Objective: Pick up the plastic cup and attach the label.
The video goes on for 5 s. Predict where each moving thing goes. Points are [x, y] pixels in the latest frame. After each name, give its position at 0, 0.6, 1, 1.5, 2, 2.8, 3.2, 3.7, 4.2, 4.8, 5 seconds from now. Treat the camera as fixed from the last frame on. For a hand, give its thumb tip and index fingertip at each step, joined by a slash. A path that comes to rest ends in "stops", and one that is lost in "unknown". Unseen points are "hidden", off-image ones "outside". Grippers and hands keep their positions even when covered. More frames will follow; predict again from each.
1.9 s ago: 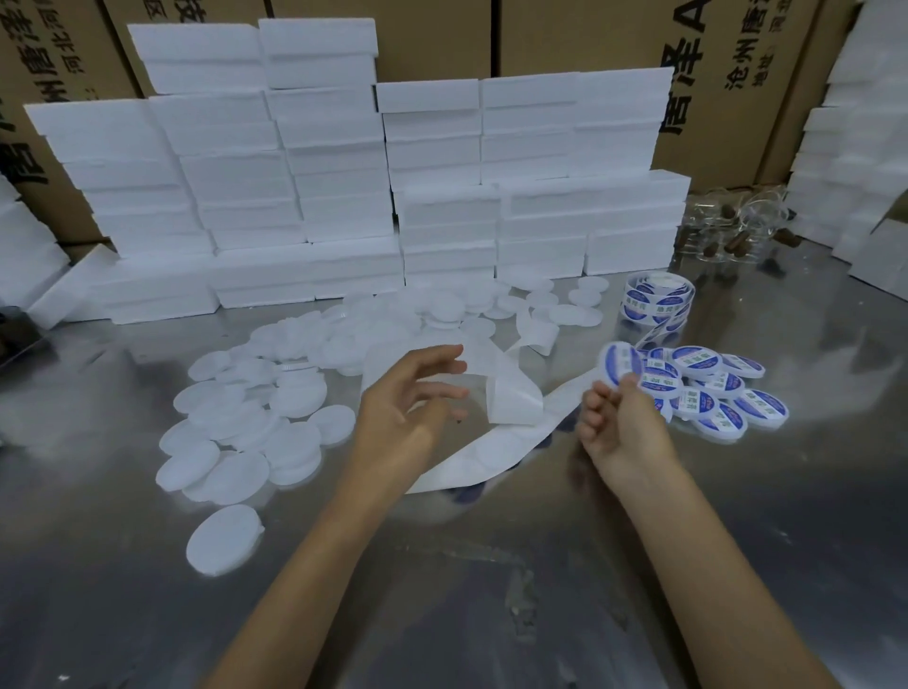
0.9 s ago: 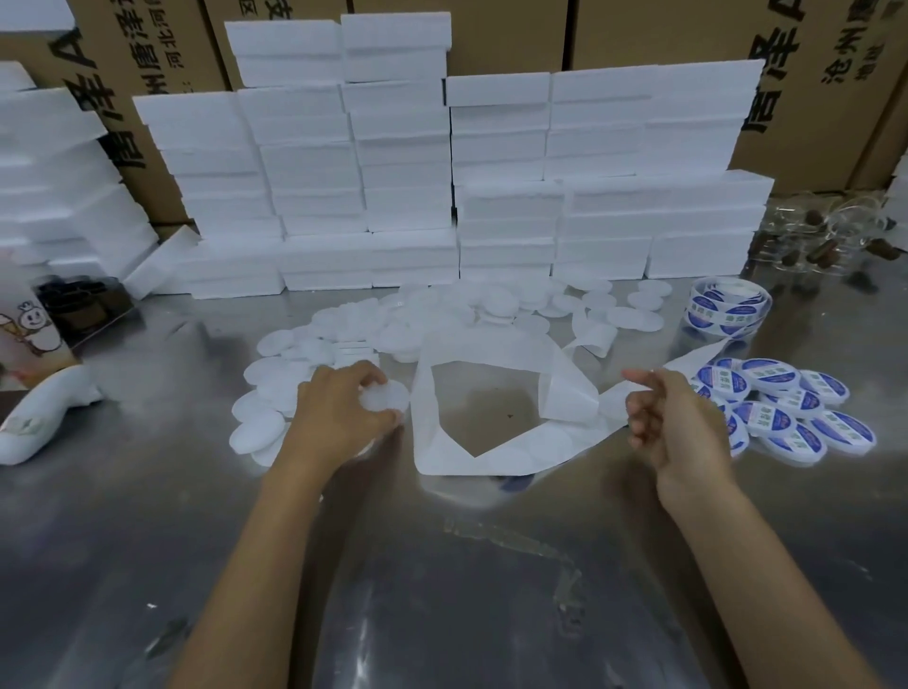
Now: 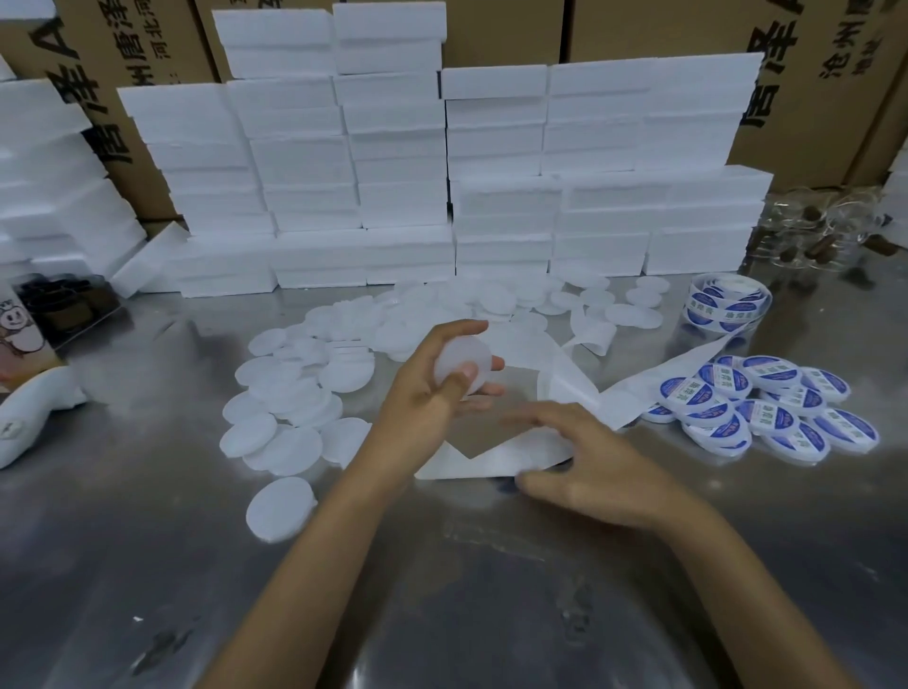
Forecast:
round white plastic cup lid: [463, 364] [454, 388] [466, 392] [446, 394] [495, 365] [526, 378] [524, 371] [543, 379] [531, 390] [538, 395] [539, 398]
round blue and white label: hidden [516, 427] [509, 421] [540, 379] [540, 367] [532, 378] [527, 371] [545, 378] [532, 390] [539, 395] [540, 398]
label roll with white backing strip: [528, 450] [498, 435] [538, 428] [521, 428] [586, 442] stops
left hand: [469, 361]/[486, 327] [490, 409]/[484, 365] [493, 413]/[491, 370] [467, 407]/[467, 371] [443, 317]/[505, 322] [493, 346]/[542, 342] [502, 343]/[536, 342] [490, 340]/[557, 354] [530, 397]/[535, 360] [525, 383]/[526, 359] [533, 394]/[530, 361]
right hand: [518, 473]/[495, 427] [521, 436]/[511, 427] [510, 428]/[501, 396] [534, 394]/[542, 369] [528, 377]/[545, 348] [518, 386]/[533, 357] [508, 381]/[570, 317] [516, 382]/[584, 407] [564, 360]/[562, 413] [557, 368]/[576, 423] [550, 367]/[559, 418]

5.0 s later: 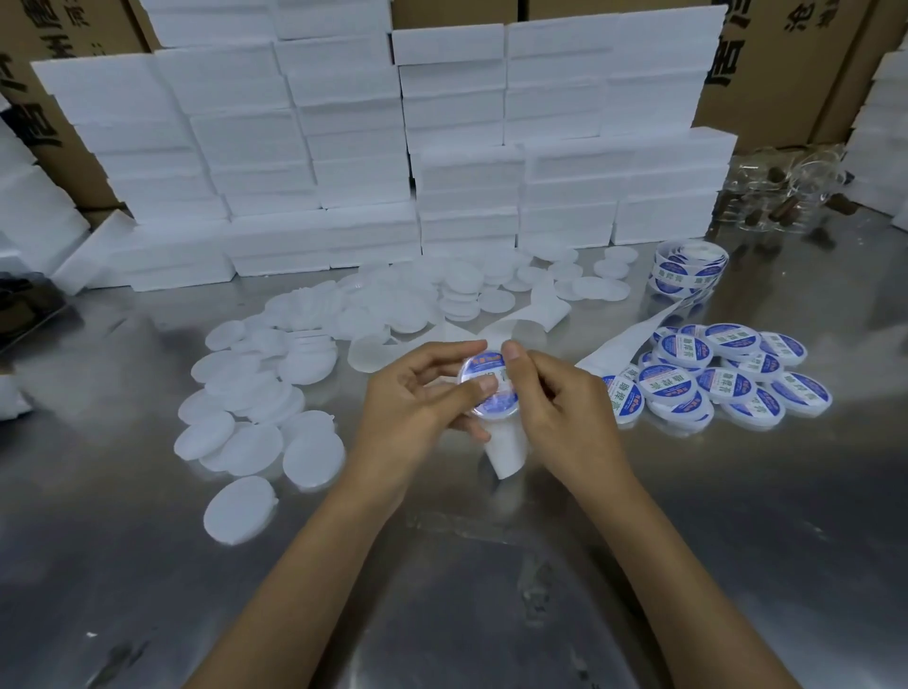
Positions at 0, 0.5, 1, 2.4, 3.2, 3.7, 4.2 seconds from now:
round white plastic cup lid: [491, 385] [597, 321] [639, 377] [635, 385] stops
round white plastic cup lid: hidden hidden hidden [381, 349] [399, 368] [407, 376] [406, 387]
round blue and white label: [491, 385] [597, 321] [639, 377] [635, 384] stops
label roll with white backing strip: [506, 449] [506, 449] [506, 449] [506, 449] [457, 401] [468, 428] [460, 443]
left hand: [489, 379]/[485, 346] [436, 347]/[458, 328] [436, 362]/[468, 355] [384, 345]/[393, 304] [445, 390]/[419, 333] [447, 358]/[433, 346] [444, 367]/[429, 354]
right hand: [505, 350]/[518, 401] [613, 316]/[591, 366] [656, 360]/[623, 365] [413, 368]/[453, 319] [477, 392]/[470, 420] [481, 403]/[471, 406] [461, 414]/[458, 380]

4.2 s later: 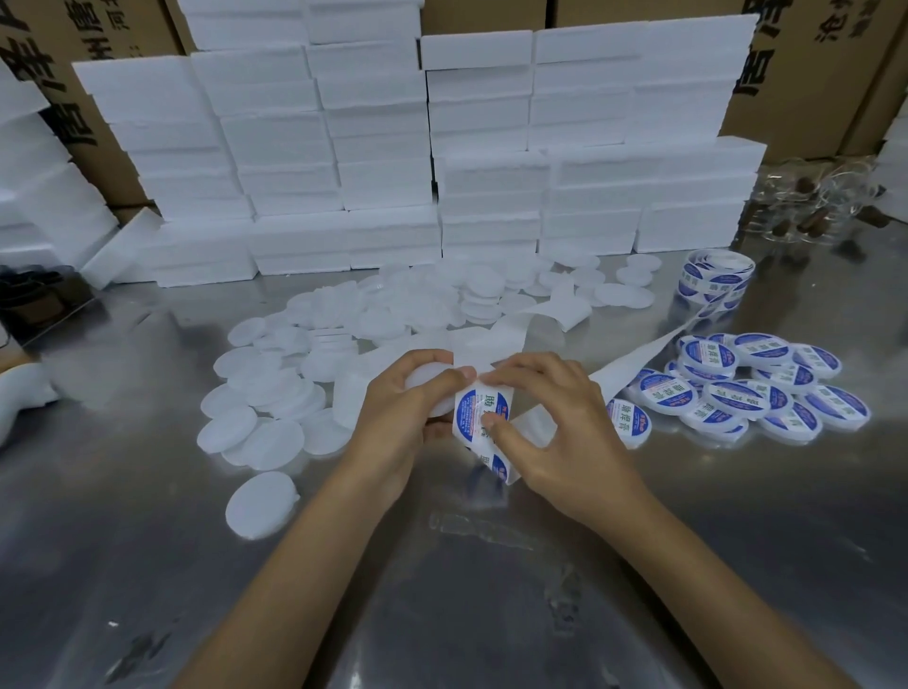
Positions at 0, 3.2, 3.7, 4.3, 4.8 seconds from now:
round white plastic cup lid: [431, 386] [530, 370] [513, 388] [518, 380] [697, 358]
round blue and white label: [481, 413] [530, 370] [513, 388] [518, 380] [697, 358]
label roll with white backing strip: [494, 443] [509, 454] stops
right hand: [488, 416]/[485, 382] [560, 345]/[565, 402] [514, 370]/[553, 412] [530, 362]/[549, 421] [686, 364]/[652, 371]

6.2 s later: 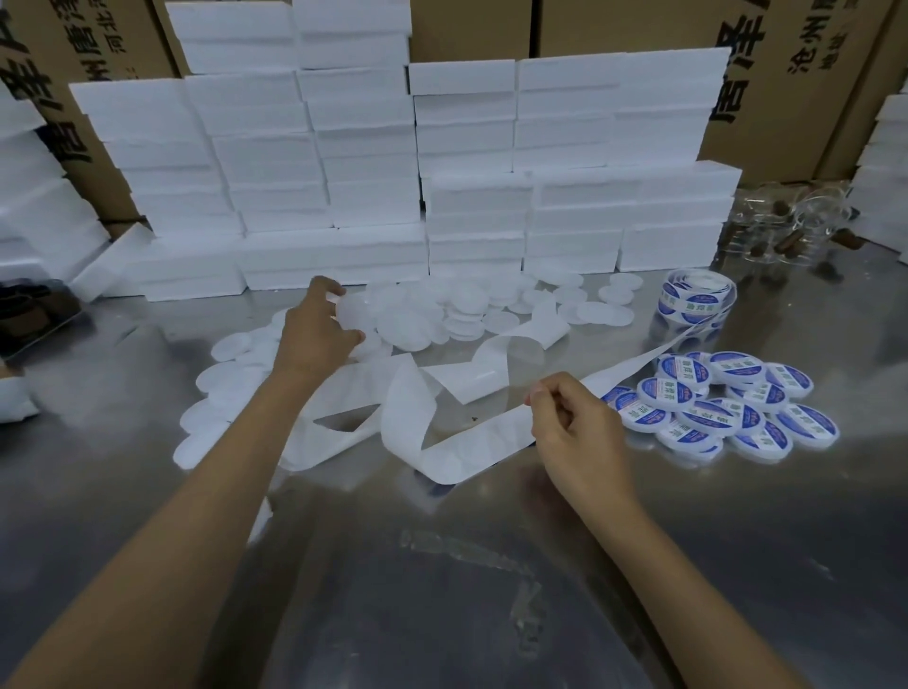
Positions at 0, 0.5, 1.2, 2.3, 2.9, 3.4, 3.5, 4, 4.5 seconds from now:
round white plastic cup lid: [349, 313] [409, 323] [451, 363] [436, 374] [396, 329] [474, 386] [481, 387] [496, 395] [495, 393]
round blue and white label: hidden hidden [463, 436] [475, 440] [530, 372] [512, 382] [508, 387] [501, 394] [498, 393]
label roll with white backing strip: [490, 442] [461, 444] [470, 440] [481, 449] [592, 377] stops
left hand: [362, 334]/[343, 298] [398, 330]/[396, 299] [444, 363]/[454, 366] [431, 370]/[442, 368] [392, 327]/[397, 327] [466, 375]/[490, 346] [463, 367]/[492, 349] [474, 379]/[505, 357] [475, 381]/[507, 356]
right hand: [539, 388]/[527, 406] [435, 470]/[431, 463] [473, 419]/[473, 413] [474, 440]/[469, 428] [518, 379]/[546, 359] [496, 386]/[528, 364] [491, 392]/[523, 367] [482, 398]/[513, 374] [481, 398]/[510, 371]

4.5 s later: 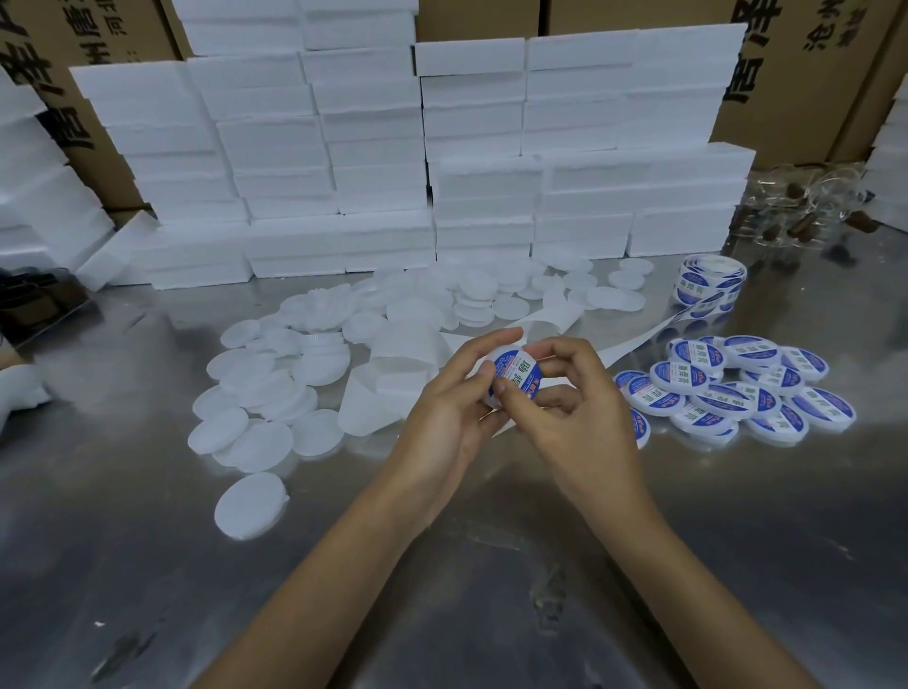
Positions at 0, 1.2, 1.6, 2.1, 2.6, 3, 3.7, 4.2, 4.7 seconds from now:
round white plastic cup lid: [511, 376] [525, 389] [504, 387] [564, 349] [667, 371] [619, 346] stops
round white plastic cup lid: hidden hidden hidden hidden hidden hidden [395, 297] [378, 293] [422, 282]
round blue and white label: [514, 376] [526, 389] [504, 387] [565, 349] [667, 371] [619, 344] stops
label roll with white backing strip: [621, 349] [621, 349] [621, 349] [621, 349] [621, 349] [621, 349] [621, 349] [496, 408] [490, 362]
left hand: [490, 364]/[522, 339] [515, 383]/[528, 351] [499, 388]/[487, 360] [475, 358]/[491, 360] [502, 402]/[531, 402] [419, 326]/[448, 315] [414, 309]/[389, 295] [384, 291]/[368, 298] [411, 277]/[416, 281]
right hand: [497, 381]/[526, 354] [550, 365]/[555, 406] [502, 391]/[546, 408] [585, 344]/[576, 395] [667, 367]/[637, 374] [573, 364]/[560, 372] [528, 384]/[522, 378] [530, 383]/[526, 386] [492, 384]/[486, 401]

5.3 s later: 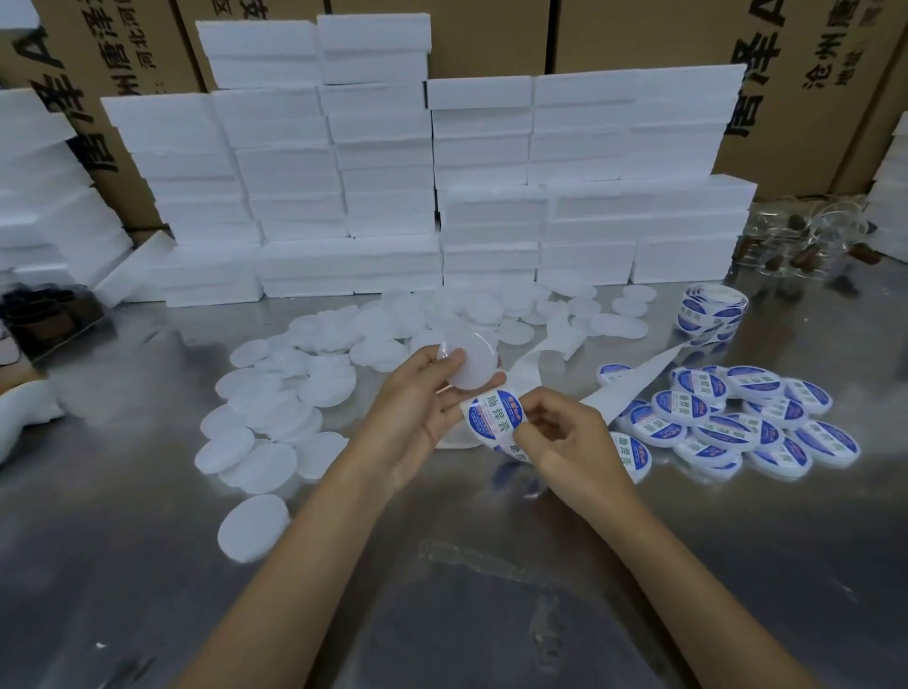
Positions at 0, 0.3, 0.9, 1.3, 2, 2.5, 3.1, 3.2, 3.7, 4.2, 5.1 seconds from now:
round white plastic cup lid: [467, 358] [462, 370] [459, 376] [446, 352] [514, 387] [513, 387] [521, 393] [523, 396] [493, 403] [497, 413] [700, 390]
round blue and white label: [494, 413] [491, 421] [525, 390] [533, 381] [518, 389] [516, 387] [521, 393] [523, 396] [493, 403] [497, 416] [701, 388]
label roll with white backing strip: [508, 433] [517, 429] [490, 445] [512, 460] stops
left hand: [461, 355]/[471, 352] [457, 364]/[473, 362] [455, 371]/[465, 371] [444, 346]/[447, 303] [497, 374]/[525, 345] [497, 382]/[521, 344] [515, 390]/[529, 356] [522, 400]/[527, 360] [486, 369]/[472, 387] [500, 384]/[491, 384] [479, 399]/[502, 375]
right hand: [515, 428]/[501, 421] [499, 430]/[501, 383] [518, 409]/[526, 386] [521, 388]/[544, 365] [507, 394]/[530, 371] [505, 387]/[551, 345] [543, 372]/[564, 409] [555, 377]/[566, 410] [495, 402]/[502, 389] [508, 396]/[496, 381] [737, 407]/[752, 375]

